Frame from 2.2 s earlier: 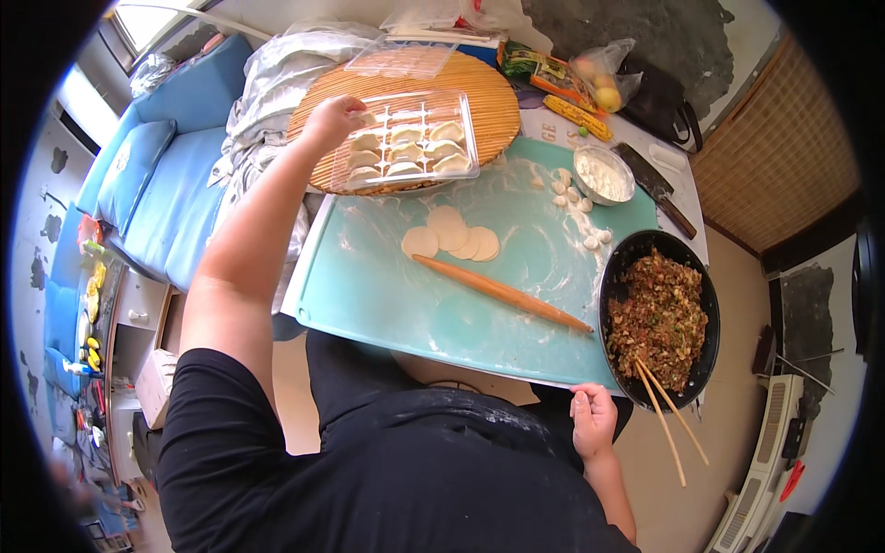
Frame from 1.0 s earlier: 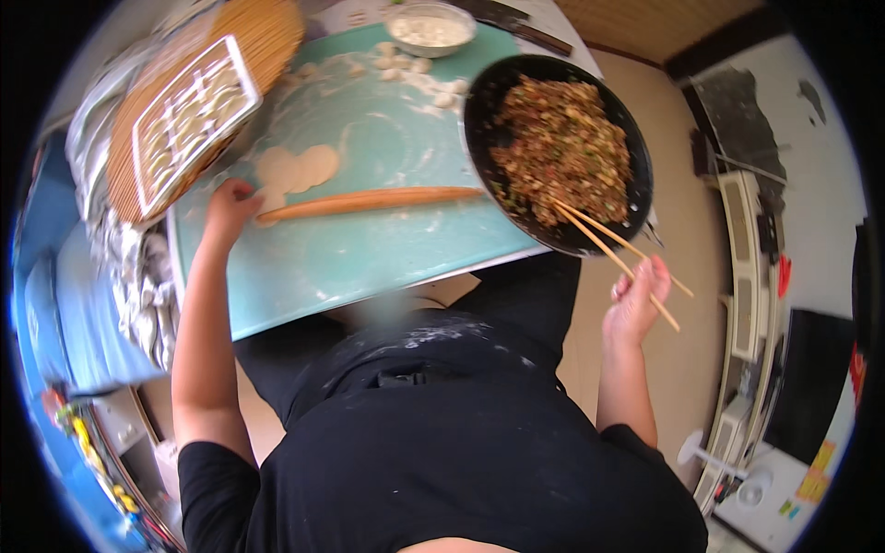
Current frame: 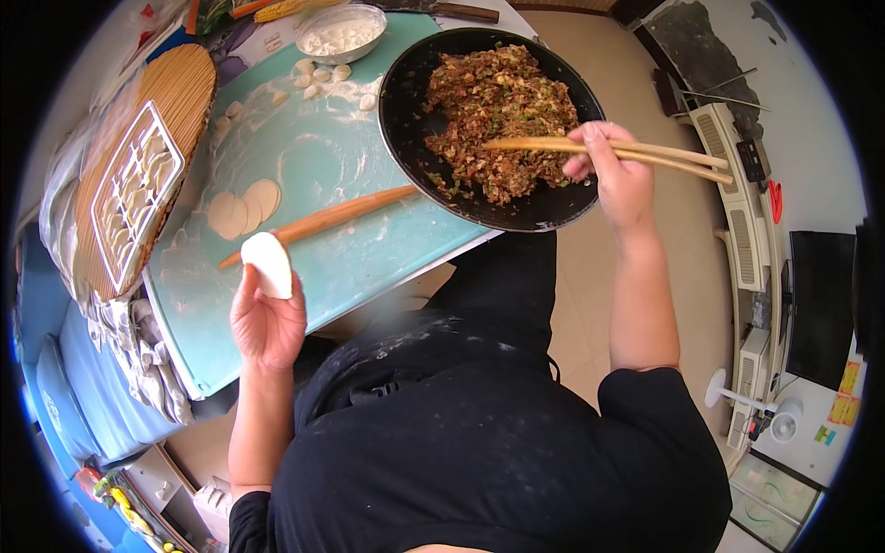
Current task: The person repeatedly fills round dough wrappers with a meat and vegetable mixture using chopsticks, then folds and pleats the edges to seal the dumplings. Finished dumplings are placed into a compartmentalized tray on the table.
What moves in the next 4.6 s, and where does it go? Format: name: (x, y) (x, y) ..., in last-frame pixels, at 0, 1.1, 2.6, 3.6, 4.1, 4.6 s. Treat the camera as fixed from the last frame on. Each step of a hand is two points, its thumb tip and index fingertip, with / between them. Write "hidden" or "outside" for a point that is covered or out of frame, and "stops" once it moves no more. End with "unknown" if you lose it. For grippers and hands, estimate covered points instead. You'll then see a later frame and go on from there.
pair of wooden chopsticks: (608, 152) (542, 177) (609, 197) (549, 215) (581, 163) (565, 218)
round dough wrapper: (267, 264) (388, 244) (397, 145) (407, 192) (410, 189) (400, 205)
left hand: (244, 269)/(255, 241) (373, 222)/(399, 218) (366, 107)/(403, 117) (347, 167)/(416, 159) (355, 160)/(418, 158) (370, 183)/(399, 173)
right hand: (576, 135)/(563, 139) (507, 154)/(498, 162) (618, 185)/(607, 172) (610, 200)/(574, 191) (642, 167)/(610, 160) (645, 221)/(606, 203)

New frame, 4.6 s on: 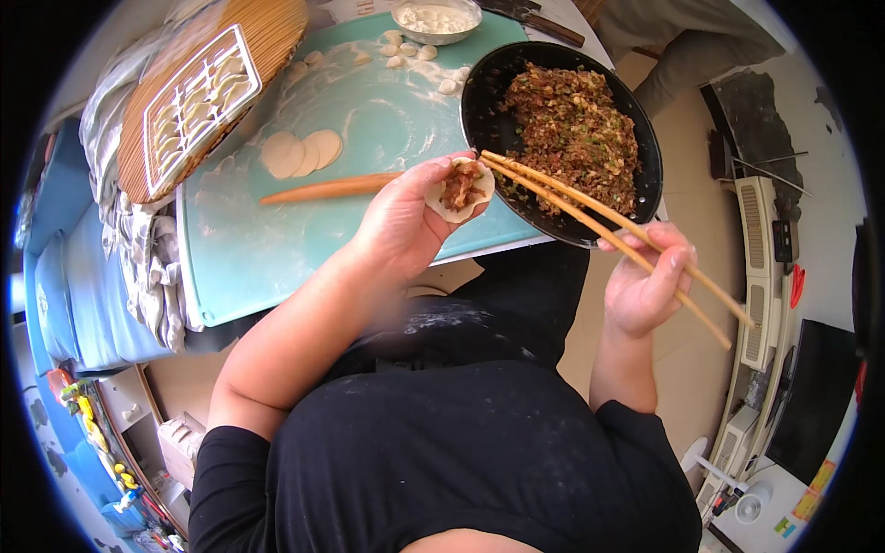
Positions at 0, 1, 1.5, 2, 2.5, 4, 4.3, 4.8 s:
pair of wooden chopsticks: (617, 235) (580, 267) (554, 292) (538, 262) (642, 254) (599, 250) (589, 250) (583, 235)
round dough wrapper: (460, 188) (372, 209) (336, 247) (341, 256) (361, 249) (463, 205) (455, 215) (443, 232)
left hand: (443, 157)/(471, 157) (375, 213)/(383, 189) (317, 238)/(338, 220) (319, 244)/(345, 228) (358, 261)/(371, 206) (427, 170)/(478, 170) (417, 179)/(468, 178) (395, 193)/(459, 199)
right hand: (684, 257)/(654, 232) (598, 254)/(596, 244) (556, 282)/(552, 275) (529, 243)/(526, 237) (681, 256)/(657, 235) (668, 261)/(637, 248) (665, 250)/(630, 237) (663, 214)/(629, 214)

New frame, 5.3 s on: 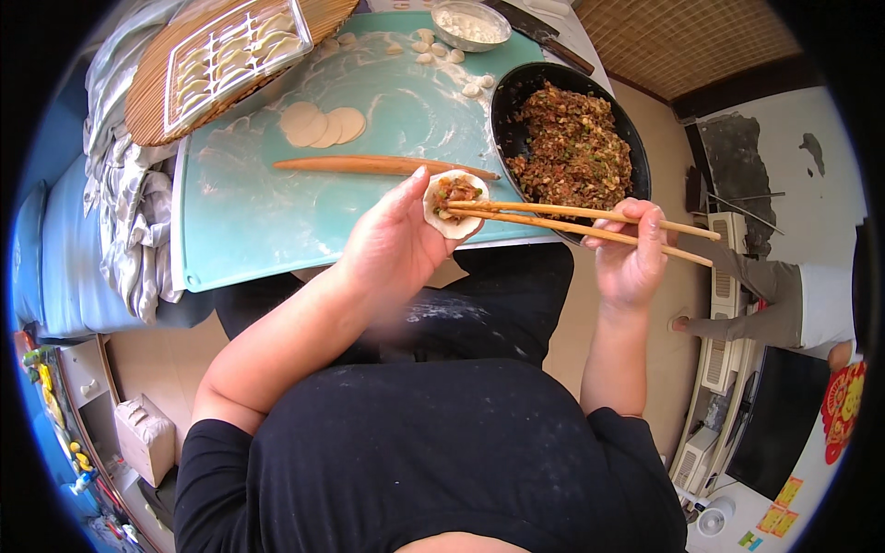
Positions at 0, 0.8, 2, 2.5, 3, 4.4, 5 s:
pair of wooden chopsticks: (581, 223) (571, 270) (565, 285) (542, 301) (535, 313) (628, 251) (627, 257)
round dough wrapper: (455, 203) (444, 182) (441, 202) (435, 191) (438, 200) (425, 209) (456, 221)
left hand: (417, 163)/(471, 171) (395, 151)/(452, 149) (399, 158)/(459, 169) (387, 154)/(453, 161) (386, 158)/(457, 173) (390, 182)/(442, 187) (427, 186)/(472, 198)
right hand: (651, 212)/(625, 208) (614, 313)/(597, 275) (597, 338)/(580, 290) (540, 350)/(543, 311) (548, 375)/(552, 333) (632, 235)/(624, 232) (540, 271)/(543, 269)

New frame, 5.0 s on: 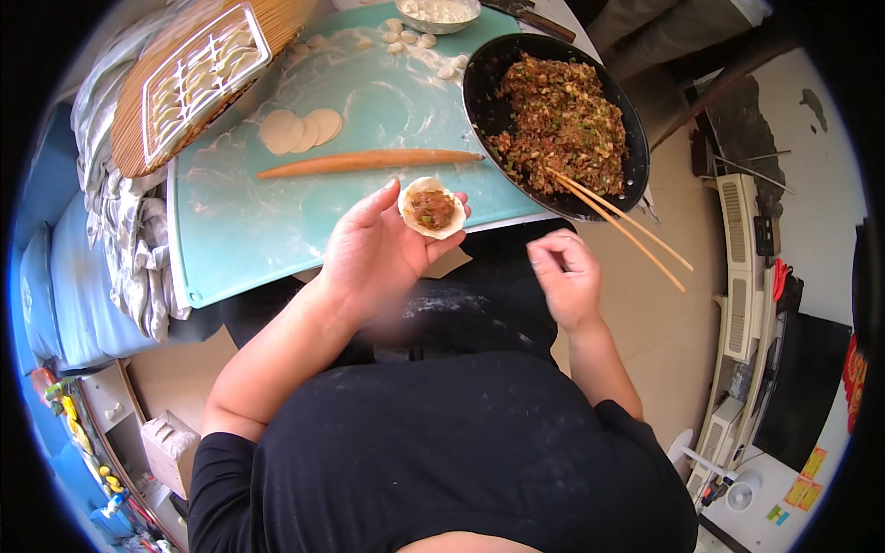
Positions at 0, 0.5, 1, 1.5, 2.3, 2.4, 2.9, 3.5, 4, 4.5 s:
round dough wrapper: (431, 209) (429, 221) (432, 228) (431, 233) (434, 259) (433, 260) (434, 251) (440, 242) (433, 235) (426, 235)
left hand: (394, 178)/(447, 183) (404, 196)/(444, 197) (417, 207)/(444, 204) (436, 224)/(451, 210) (458, 276)/(455, 216) (457, 279)/(456, 215) (452, 270)/(447, 226) (447, 268)/(443, 214) (439, 261)/(434, 206) (431, 255)/(429, 211)
right hand: (532, 251)/(535, 248) (458, 256)/(445, 246) (459, 260)/(446, 248) (450, 250)/(457, 243) (460, 260)/(461, 240) (464, 264)/(462, 246) (464, 257)/(465, 245) (495, 243)/(490, 229) (472, 248)/(479, 242) (457, 249)/(466, 241)

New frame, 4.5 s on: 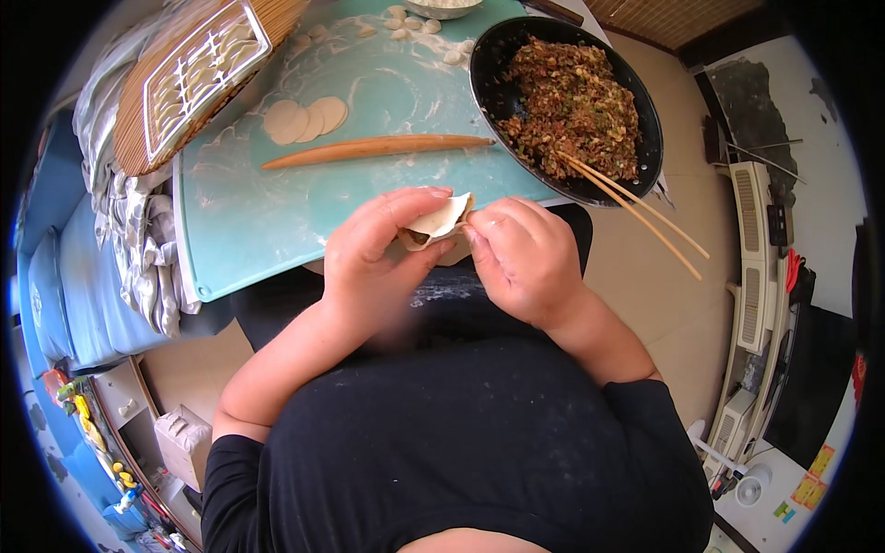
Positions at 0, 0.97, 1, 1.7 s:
right hand: (469, 235)/(478, 227) (459, 225)/(471, 215) (459, 225)/(470, 216) (449, 235)/(442, 200)

